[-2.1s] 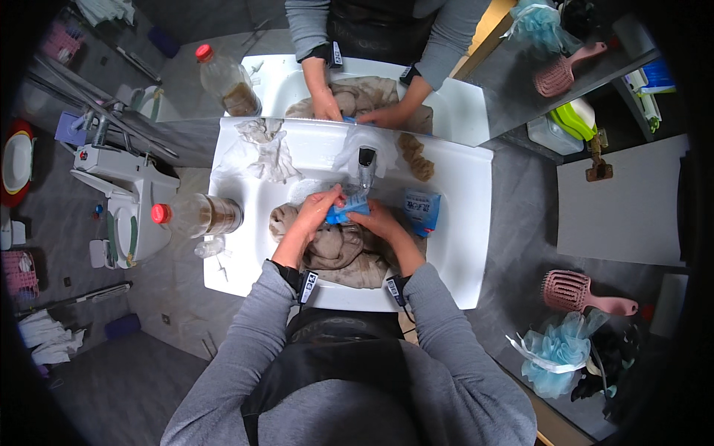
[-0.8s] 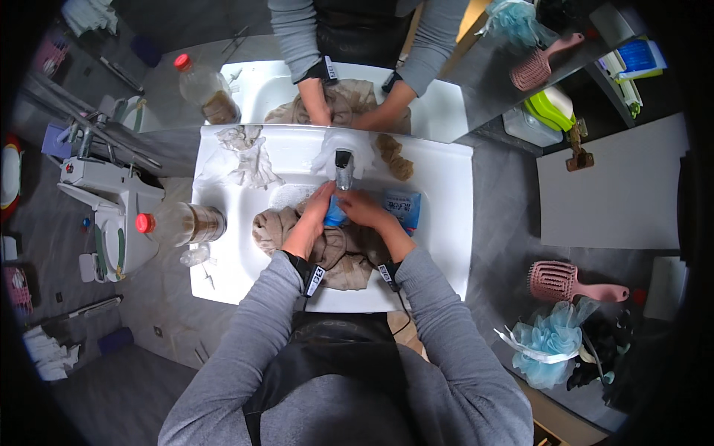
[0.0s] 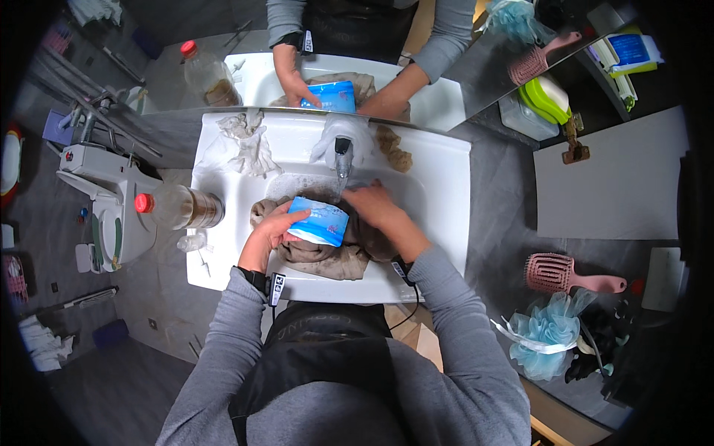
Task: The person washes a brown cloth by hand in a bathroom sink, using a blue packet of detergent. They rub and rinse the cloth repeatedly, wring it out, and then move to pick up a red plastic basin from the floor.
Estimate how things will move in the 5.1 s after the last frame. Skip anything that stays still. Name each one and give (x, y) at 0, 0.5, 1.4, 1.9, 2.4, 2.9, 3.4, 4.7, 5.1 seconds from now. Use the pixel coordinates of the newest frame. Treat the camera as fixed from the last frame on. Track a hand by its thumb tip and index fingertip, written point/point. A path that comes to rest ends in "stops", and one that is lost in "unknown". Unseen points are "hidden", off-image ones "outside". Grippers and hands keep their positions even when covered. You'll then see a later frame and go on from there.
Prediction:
blue detergent packet: (318, 222) (310, 224) (308, 218) (331, 227) (340, 220) (324, 234) (313, 242) (338, 250) (293, 250)
blue detergent packet: hidden hidden (331, 198) (352, 209) (348, 207) (334, 215) (330, 220) (372, 198) (371, 208)
left hand: (309, 211)/(308, 208) (302, 215)/(303, 209) (296, 208)/(297, 202) (324, 201)/(328, 211) (323, 212)/(329, 208) (311, 225)/(325, 212) (302, 232)/(318, 216) (323, 253)/(313, 229) (280, 259)/(281, 243)
right hand: (352, 201)/(349, 200) (337, 203)/(329, 201) (336, 202)/(338, 200) (339, 224)/(341, 221) (368, 176)/(359, 153) (365, 173)/(349, 145) (364, 219)/(351, 201) (400, 208)/(393, 200) (395, 217)/(393, 203)

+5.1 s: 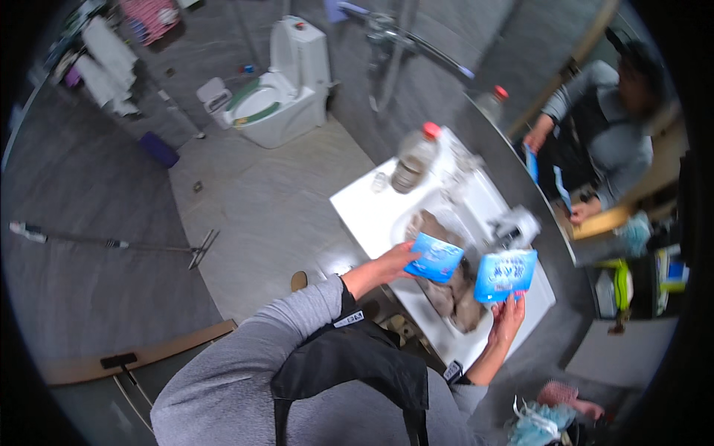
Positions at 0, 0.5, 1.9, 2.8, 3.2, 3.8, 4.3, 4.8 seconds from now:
blue detergent packet: (434, 258) hidden (211, 96) hidden hidden hidden hidden hidden
blue detergent packet: (504, 275) (245, 165) (212, 94) hidden hidden hidden hidden hidden
brown cloth: (447, 282) (447, 282) (447, 282) (447, 282) (447, 282) (449, 270) (435, 271) (427, 276)
left hand: (422, 254)/(428, 247) (230, 173)/(237, 167) (164, 165)/(166, 169) (216, 117)/(220, 118) (291, 181)/(302, 187) (443, 266)/(452, 254) (444, 257)/(448, 247) (454, 245)/(449, 244)
right hand: (507, 294)/(510, 286) (253, 180)/(257, 177) (220, 85)/(219, 82) (260, 144)/(256, 149) (328, 264)/(320, 261) (462, 288)/(466, 291) (444, 259)/(456, 254) (449, 254)/(449, 260)

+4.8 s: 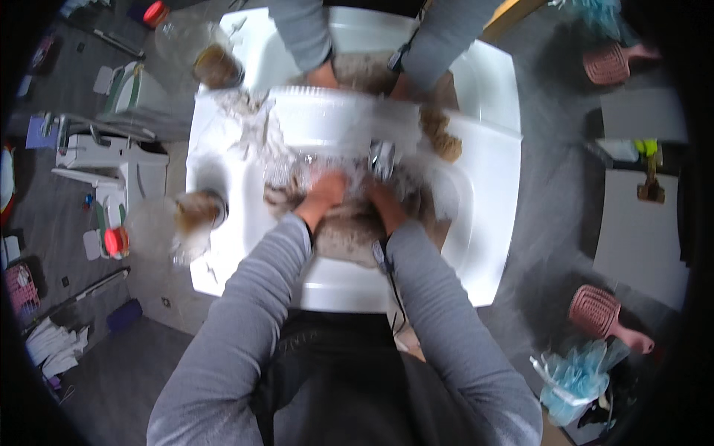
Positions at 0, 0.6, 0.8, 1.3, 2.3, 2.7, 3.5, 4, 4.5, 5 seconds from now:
brown cloth: (351, 224) (354, 219) (351, 220) (362, 216) (357, 228) (365, 215) (354, 220) (358, 219) (341, 223) (341, 211)
left hand: (345, 172)/(341, 172) (331, 188)/(317, 173) (330, 214)/(324, 192) (336, 179)/(334, 173) (312, 194)/(298, 177) (336, 223)/(334, 189) (319, 186)/(322, 188) (287, 203)/(281, 201) (365, 196)/(359, 177) (376, 211)/(374, 194)
right hand: (353, 178)/(361, 178) (342, 249)/(354, 249) (347, 222)/(358, 204) (341, 183)/(346, 175) (384, 262)/(392, 250) (333, 228)/(335, 191) (346, 185)/(350, 181) (428, 213)/(435, 205) (366, 242)/(367, 225) (378, 210)/(383, 196)

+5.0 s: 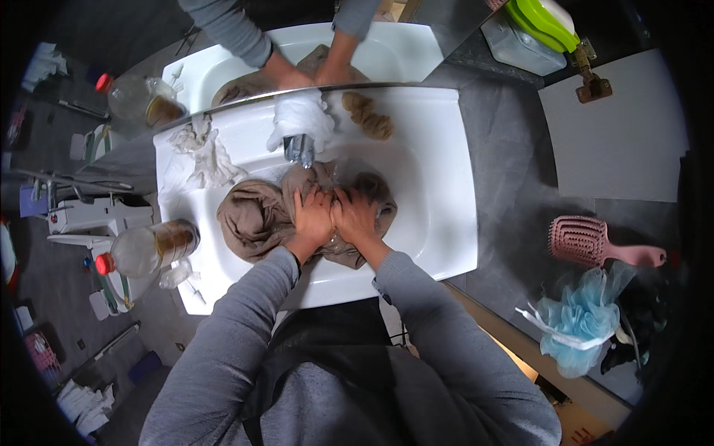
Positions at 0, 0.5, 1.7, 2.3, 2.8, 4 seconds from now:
left hand: (335, 206)/(330, 192) (331, 178)/(320, 182) (319, 212)/(323, 184) (316, 165)/(313, 166) (257, 208)/(276, 206) (296, 204)/(293, 190)
right hand: (336, 205)/(339, 191) (334, 173)/(342, 177) (322, 214)/(336, 188) (340, 152)/(346, 160) (373, 206)/(382, 190) (302, 202)/(309, 187)

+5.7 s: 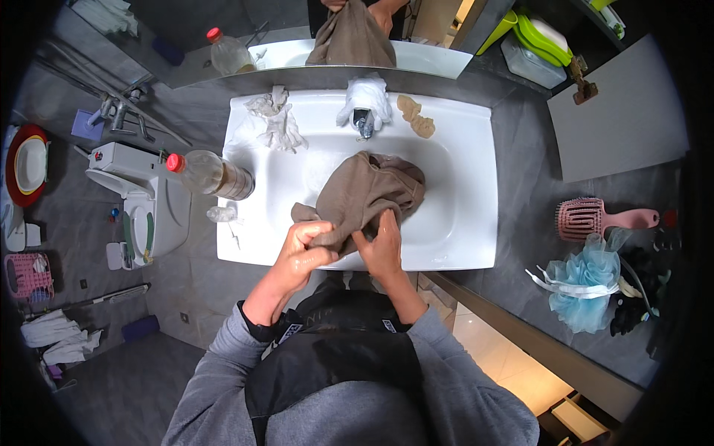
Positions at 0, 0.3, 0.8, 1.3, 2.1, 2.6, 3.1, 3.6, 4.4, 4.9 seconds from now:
brown cloth: (363, 195) (359, 205) (348, 194) (363, 194) (357, 197) (358, 192) (356, 193) (365, 191) (367, 190) (356, 193)
left hand: (330, 251)/(332, 234) (329, 258)/(335, 223) (326, 167)/(320, 152) (332, 176)/(330, 171) (349, 172)/(360, 179) (336, 172)/(344, 179) (316, 174)/(311, 169) (325, 176)/(324, 174) (335, 181)/(347, 187) (332, 175)/(345, 182)
right hand: (355, 231)/(368, 217) (381, 229)/(393, 223) (382, 152)/(391, 159) (341, 169)/(347, 168) (348, 157)/(354, 162) (326, 179)/(332, 185) (326, 174)/(333, 164) (332, 168)/(338, 170) (336, 193)/(341, 198) (344, 162)/(351, 173)

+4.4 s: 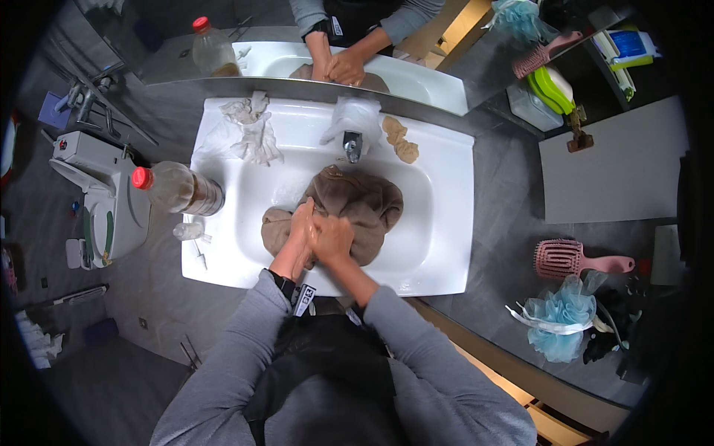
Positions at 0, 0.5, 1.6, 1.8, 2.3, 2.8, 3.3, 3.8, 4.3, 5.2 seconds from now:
brown cloth: (343, 212) (333, 216) (327, 211) (338, 208) (329, 215) (355, 213) (363, 218) (360, 202) (353, 216) (353, 213)
left hand: (309, 199)/(320, 206) (309, 195)/(321, 202) (295, 178)/(299, 175) (307, 179)/(316, 188) (328, 193)/(335, 206) (312, 194)/(312, 195) (323, 225)/(315, 203) (318, 182)/(315, 179) (298, 196)/(285, 185) (308, 188)/(309, 184)
right hand: (311, 215)/(317, 220) (322, 182)/(328, 194) (308, 182)/(310, 178) (305, 207)/(311, 208) (340, 184)/(345, 199) (386, 231)/(399, 233) (326, 227)/(327, 206) (327, 184)/(329, 182) (345, 249)/(348, 239) (316, 189)/(321, 183)

